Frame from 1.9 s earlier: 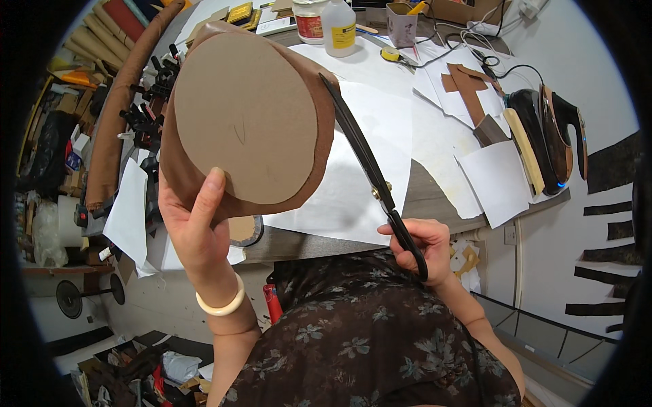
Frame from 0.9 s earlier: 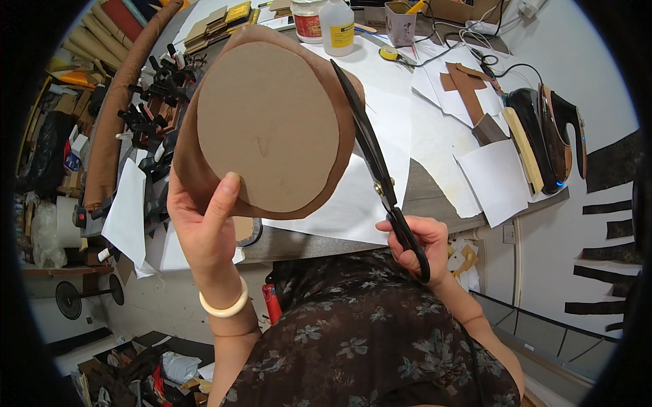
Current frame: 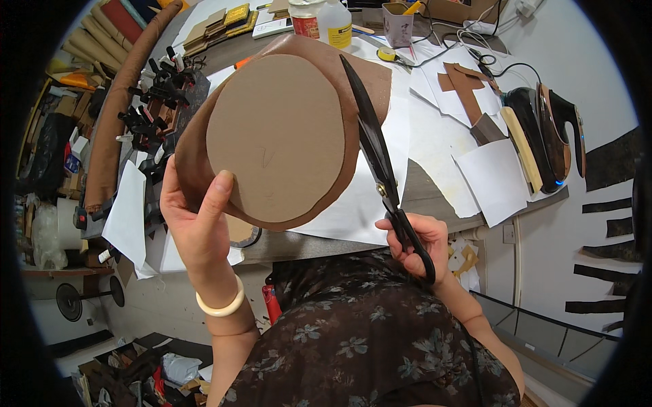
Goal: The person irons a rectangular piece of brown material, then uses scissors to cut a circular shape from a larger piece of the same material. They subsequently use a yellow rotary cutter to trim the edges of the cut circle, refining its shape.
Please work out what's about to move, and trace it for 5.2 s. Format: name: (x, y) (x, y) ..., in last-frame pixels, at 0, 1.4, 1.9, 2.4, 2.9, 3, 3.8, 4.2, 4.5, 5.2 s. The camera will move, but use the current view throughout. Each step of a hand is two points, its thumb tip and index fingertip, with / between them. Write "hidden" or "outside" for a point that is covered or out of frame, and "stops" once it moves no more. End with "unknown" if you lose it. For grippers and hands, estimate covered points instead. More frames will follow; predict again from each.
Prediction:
large black scissors: (385, 177) (385, 179) (388, 177) (379, 182) (373, 187) (371, 193) (425, 113) (373, 213) (370, 189) (372, 175)
brown leather piece with oval cardboard backing: (275, 136) (262, 140) (269, 149) (249, 142) (231, 139) (230, 137) (292, 137) (237, 110) (251, 115) (277, 125)
left hand: (224, 178)/(199, 140) (199, 163)/(165, 128) (208, 166)/(171, 127) (178, 149)/(154, 116) (164, 118)/(149, 96) (174, 119)/(161, 104) (299, 167)/(297, 140) (236, 136)/(239, 115) (252, 142)/(253, 117) (278, 153)/(287, 130)
right hand: (395, 262)/(380, 222) (394, 263)/(382, 224) (398, 261)/(385, 221) (391, 263)/(382, 230) (389, 260)/(380, 233) (396, 259)/(387, 234) (348, 164)/(377, 154) (396, 276)/(381, 250) (386, 259)/(367, 230) (378, 246)/(365, 216)

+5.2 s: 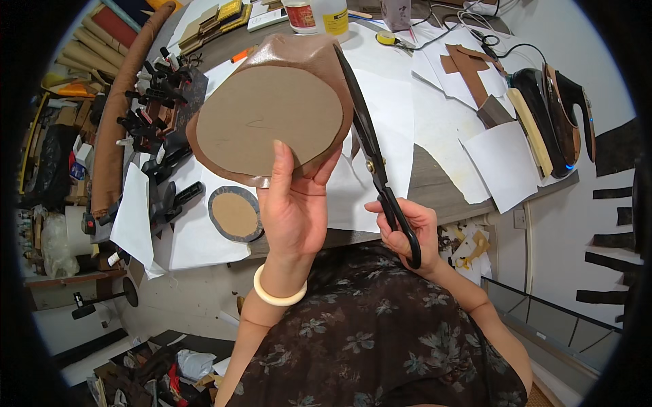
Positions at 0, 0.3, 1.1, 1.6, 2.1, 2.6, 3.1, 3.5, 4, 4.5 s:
brown leather piece with oval cardboard backing: (271, 117) (271, 118) (239, 107) (252, 109) (254, 111) (255, 113) (239, 106) (247, 106) (251, 106) (242, 103)
left hand: (274, 146)/(283, 121) (274, 147)/(282, 122) (237, 146)/(227, 113) (251, 146)/(243, 113) unknown
right hand: (384, 237)/(370, 205) (382, 237)/(369, 207) (384, 249)/(371, 215) (385, 247)/(369, 212) (387, 245)/(370, 211) (389, 246)/(371, 212) (385, 251)/(370, 218) (388, 250)/(370, 217) (391, 251)/(371, 215) (386, 252)/(371, 218)

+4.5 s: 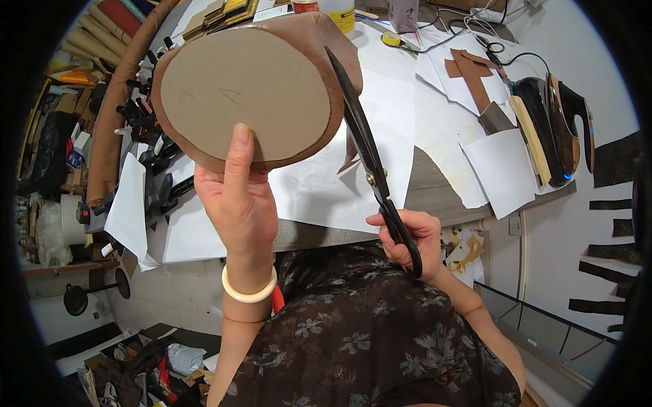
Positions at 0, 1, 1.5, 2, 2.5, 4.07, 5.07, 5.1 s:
brown leather piece with oval cardboard backing: (247, 96) (251, 95) (256, 97) (242, 95) (270, 102) (261, 104) (277, 106) (278, 106)
left hand: (237, 136)/(226, 108) (233, 138)/(226, 115) (235, 141)/(226, 115) (219, 135)/(208, 114) (237, 145)/(230, 119) (222, 143)/(206, 118) (239, 145)/(221, 117) (239, 144)/(221, 117)
right hand: (384, 253)/(370, 218) (386, 252)/(373, 216) (386, 250)/(376, 215) (381, 251)/(374, 217) (393, 252)/(376, 216) (391, 258)/(375, 220) (399, 254)/(377, 217) (400, 254)/(377, 217)

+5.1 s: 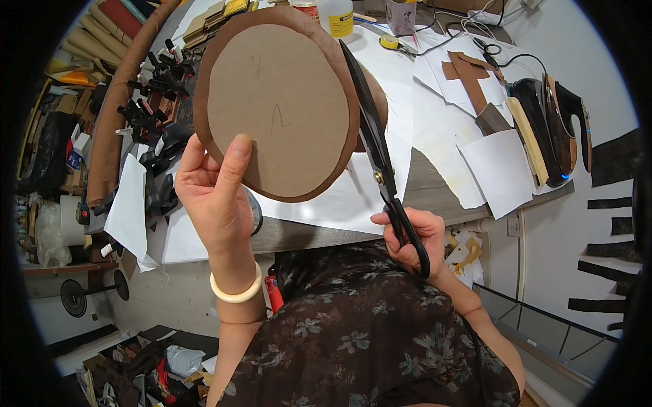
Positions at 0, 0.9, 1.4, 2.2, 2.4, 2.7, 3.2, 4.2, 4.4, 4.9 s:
large black scissors: (383, 170) (379, 173) (386, 170) (382, 168) (381, 169) (384, 172) (385, 169) (379, 176) (380, 176) (427, 169)
brown leather piece with oval cardboard backing: (278, 107) (269, 112) (286, 122) (269, 116) (261, 115) (266, 121) (278, 135) (248, 123) (247, 121) (240, 123)
left hand: (240, 144)/(222, 117) (223, 140)/(204, 114) (239, 146)/(220, 116) (218, 137)/(198, 111) (207, 134)/(185, 111) (208, 133)/(184, 105) (224, 141)/(197, 106) (191, 118)/(165, 82) (190, 115)/(166, 76) (199, 104)/(182, 69)
right hand: (398, 252)/(375, 216) (388, 256)/(374, 219) (397, 253)/(377, 215) (389, 249)/(379, 217) (389, 250)/(377, 217) (391, 253)/(378, 217) (392, 251)/(379, 215) (388, 254)/(380, 223) (387, 252)/(381, 221) (429, 243)/(427, 209)

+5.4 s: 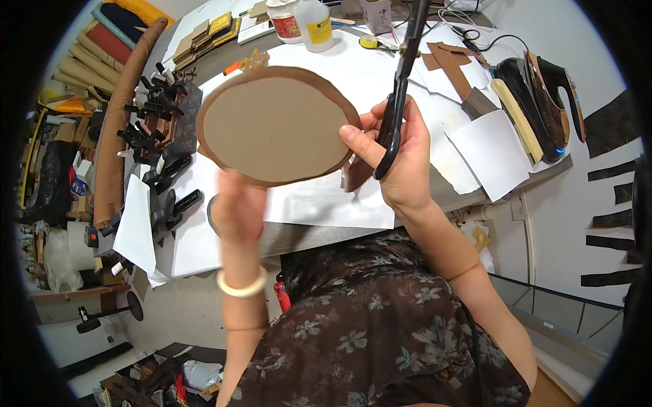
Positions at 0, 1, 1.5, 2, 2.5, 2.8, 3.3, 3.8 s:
large black scissors: (407, 59) (359, 171) (364, 163) (365, 163) (365, 166) (365, 167) stops
brown leather piece with oval cardboard backing: (277, 127) (246, 119) (261, 123) (257, 121) (245, 111) (238, 106) (228, 99) (229, 100)
left hand: (226, 167)/(242, 125) (255, 143)/(261, 123) (272, 149)/(278, 127) (270, 147)/(276, 125) (258, 147)/(250, 120) (250, 143)/(242, 118) (231, 142)/(224, 122) (230, 148)/(220, 124)
right hand: (345, 129)/(372, 111) (377, 241)/(362, 217) (373, 232)/(362, 210) (377, 234)/(364, 208) (377, 239)/(365, 211) (375, 240)/(365, 210) (376, 243)/(368, 211) (381, 247)/(370, 215)

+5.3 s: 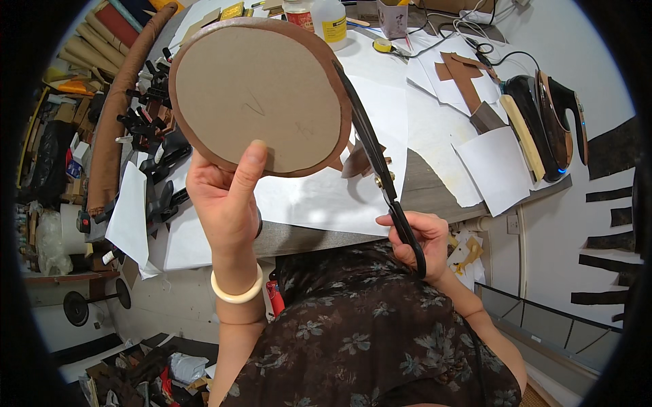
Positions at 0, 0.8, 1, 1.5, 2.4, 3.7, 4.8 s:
large black scissors: (383, 174) (382, 174) (385, 175) (391, 169) (388, 172) (396, 170) (388, 176)
brown leather piece with oval cardboard backing: (260, 98) (255, 96) (263, 99) (282, 104) (266, 99) (290, 105) (261, 102)
left hand: (253, 150)/(238, 123) (247, 149)/(226, 116) (251, 152)/(231, 117) (271, 156)/(249, 118) (247, 151)/(216, 109) (254, 154)/(223, 108) (211, 151)/(188, 114)

